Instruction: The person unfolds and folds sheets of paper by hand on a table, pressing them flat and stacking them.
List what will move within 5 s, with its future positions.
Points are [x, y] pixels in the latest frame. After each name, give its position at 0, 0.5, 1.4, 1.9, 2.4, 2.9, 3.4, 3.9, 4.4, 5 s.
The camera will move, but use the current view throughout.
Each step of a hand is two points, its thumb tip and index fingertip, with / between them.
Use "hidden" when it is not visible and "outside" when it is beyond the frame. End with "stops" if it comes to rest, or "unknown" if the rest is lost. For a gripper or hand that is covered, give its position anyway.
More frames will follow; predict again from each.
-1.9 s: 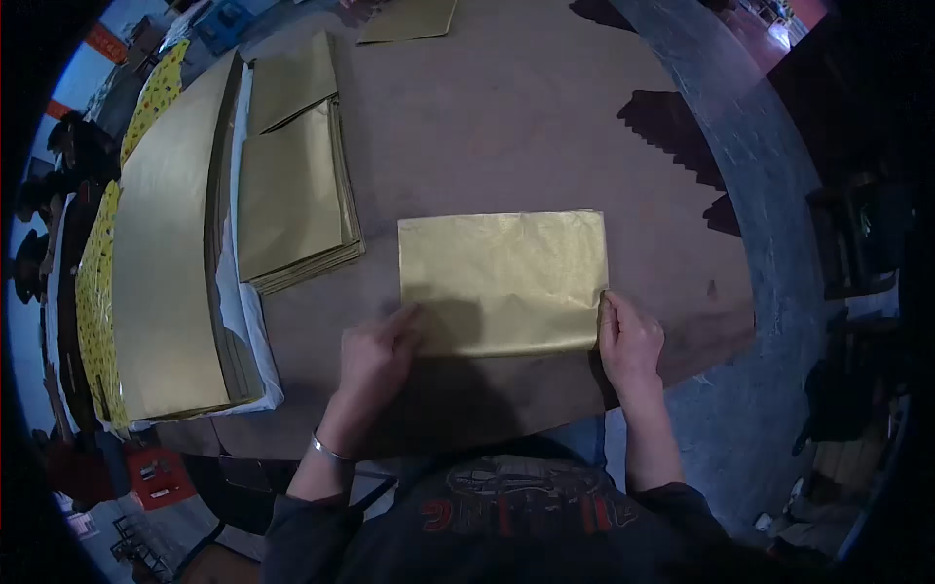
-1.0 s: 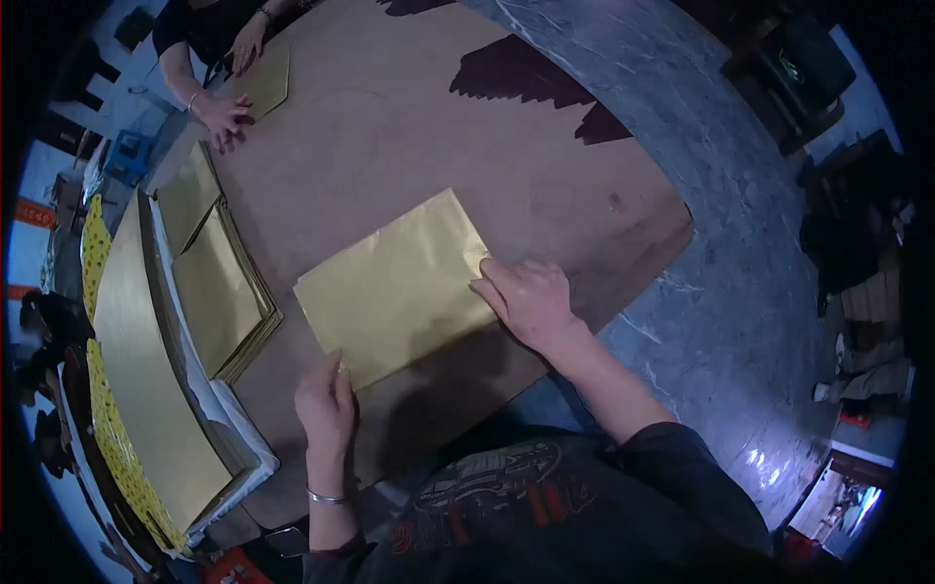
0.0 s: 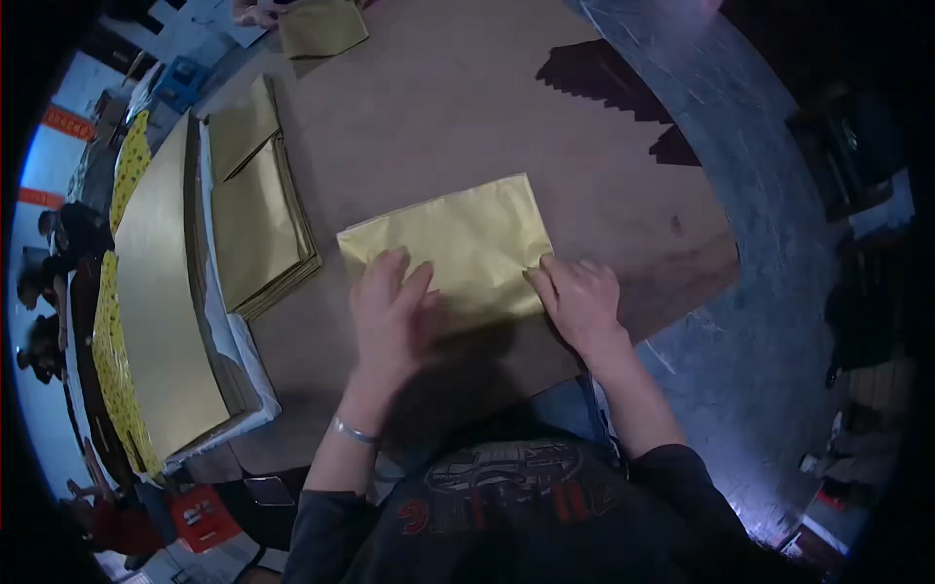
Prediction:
folded gold paper: [450, 258] [437, 270] [436, 268] [435, 268] [444, 263] [443, 271] [438, 270] [447, 273] [433, 275] [438, 274]
left hand: [426, 298]/[420, 270] [444, 227]/[429, 196] [427, 209]/[414, 206] [425, 206]/[414, 203] [414, 203]/[413, 198] [491, 228]/[477, 190] [397, 248]/[373, 213] [394, 246]/[378, 213] [475, 295]/[456, 252] [407, 319]/[378, 279]
right hand: [534, 275]/[547, 270] [530, 272]/[546, 270] [536, 271]/[543, 265] [539, 271]/[550, 261] [466, 251]/[472, 199] unknown

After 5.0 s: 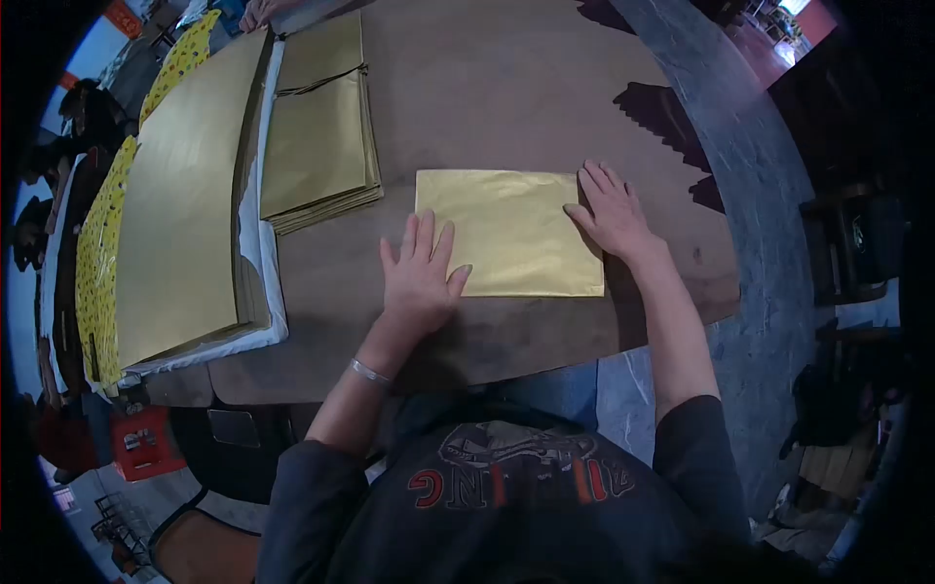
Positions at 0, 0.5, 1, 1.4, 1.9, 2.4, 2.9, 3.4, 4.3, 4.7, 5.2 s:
folded gold paper: [508, 234] [516, 240] [454, 74] [300, 78] [311, 137] [307, 137] [307, 136] [304, 147] stops
left hand: [463, 269]/[445, 224] [465, 270]/[448, 228] [413, 206]/[436, 204] [288, 154]/[291, 158] [281, 195]/[268, 180] [283, 219]/[276, 206] [279, 214]/[279, 213] [191, 330]/[184, 325] [227, 344]/[211, 334] [226, 336]/[206, 323] [222, 338]/[216, 340]
right hand: [573, 204]/[590, 166] [585, 205]/[596, 194] [542, 29]/[555, 46] [357, 78]/[367, 90] [343, 169]/[366, 171] [360, 190]/[347, 161] [368, 182]/[357, 173] [390, 293]/[377, 270] [392, 303]/[384, 279] [393, 302]/[385, 278] unknown

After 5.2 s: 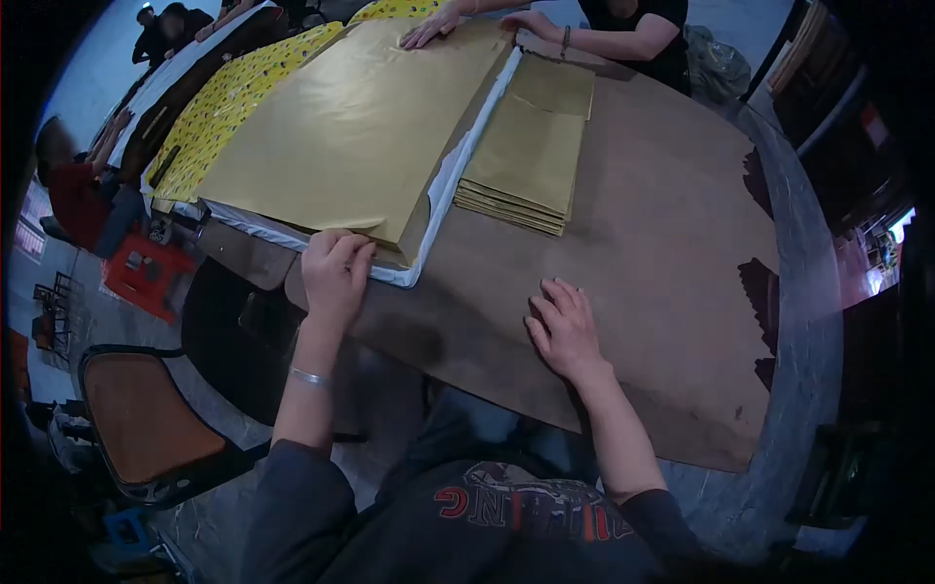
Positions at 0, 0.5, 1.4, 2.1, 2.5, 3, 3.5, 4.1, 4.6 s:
left hand: [369, 247]/[362, 245] [355, 240]/[347, 231] [344, 236]/[341, 230] [374, 274]/[362, 259] [374, 277]/[362, 261] [373, 277]/[363, 261] [372, 269]/[365, 254] [376, 249]/[371, 241] [376, 251]/[372, 238]

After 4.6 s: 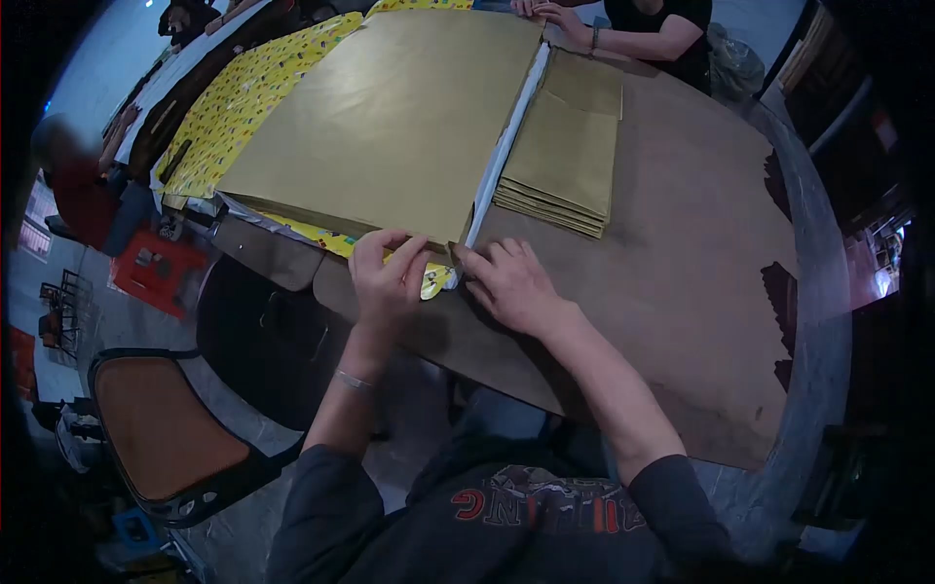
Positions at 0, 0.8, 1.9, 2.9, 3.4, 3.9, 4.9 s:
left hand: [423, 254]/[420, 240] [419, 251]/[416, 237] [417, 216]/[407, 212] [412, 205]/[409, 200] [416, 221]/[407, 219] [418, 210]/[408, 209] [414, 209]/[406, 209]
right hand: [472, 282]/[465, 252] [467, 241]/[462, 230] [463, 203]/[458, 191] [460, 204]/[459, 196] [453, 194]/[457, 188] [458, 200]/[455, 191] [450, 207]/[452, 192]

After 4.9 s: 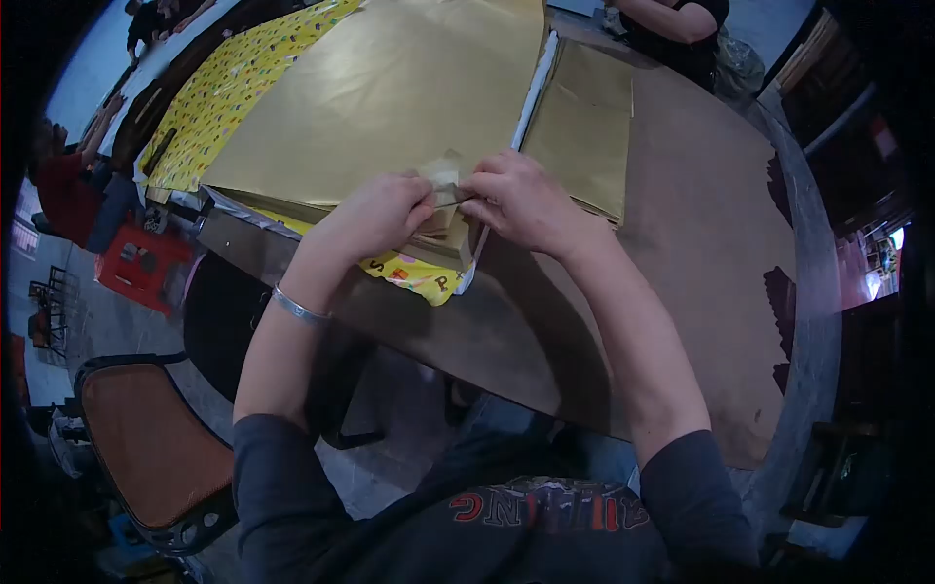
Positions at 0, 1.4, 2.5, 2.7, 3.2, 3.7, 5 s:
large gold paper sheets: [392, 99] [462, 16] [634, 107] [657, 109] [702, 129] [723, 112] [723, 112]
large gold paper sheets: hidden hidden [381, 102] [403, 104] [414, 114] [393, 105] [393, 95]
left hand: [427, 210]/[417, 208] [380, 154]/[370, 146] [442, 220]/[445, 202] [439, 238]/[443, 214] [438, 237]/[439, 219] [437, 227]/[433, 221] [435, 222]/[429, 217]
right hand: [469, 208]/[471, 191] [570, 130]/[567, 113] [752, 235]/[748, 227] [763, 243]/[760, 235] [748, 266]/[746, 255] [525, 207]/[513, 185] [469, 199]/[468, 192]

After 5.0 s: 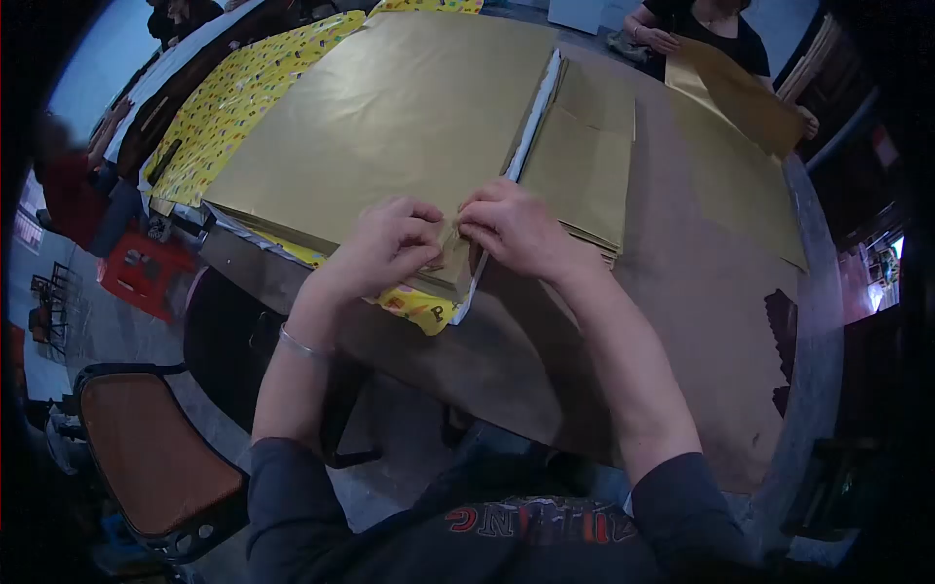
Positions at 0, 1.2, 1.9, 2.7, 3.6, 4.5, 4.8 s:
large gold paper sheets: [392, 123] [396, 124] [405, 122] [412, 124] [410, 124] [410, 119] [409, 116]
left hand: [433, 255]/[428, 248] [428, 245]/[419, 240] [432, 265]/[428, 253] [430, 251]/[422, 248] [425, 252]/[418, 249] [437, 233]/[431, 233] [439, 229]/[434, 224]
right hand: [468, 231]/[467, 223] [454, 240]/[459, 224] [453, 226]/[458, 219] [474, 237]/[465, 222] [462, 241]/[461, 229] [459, 243]/[466, 188] [450, 237]/[452, 214]

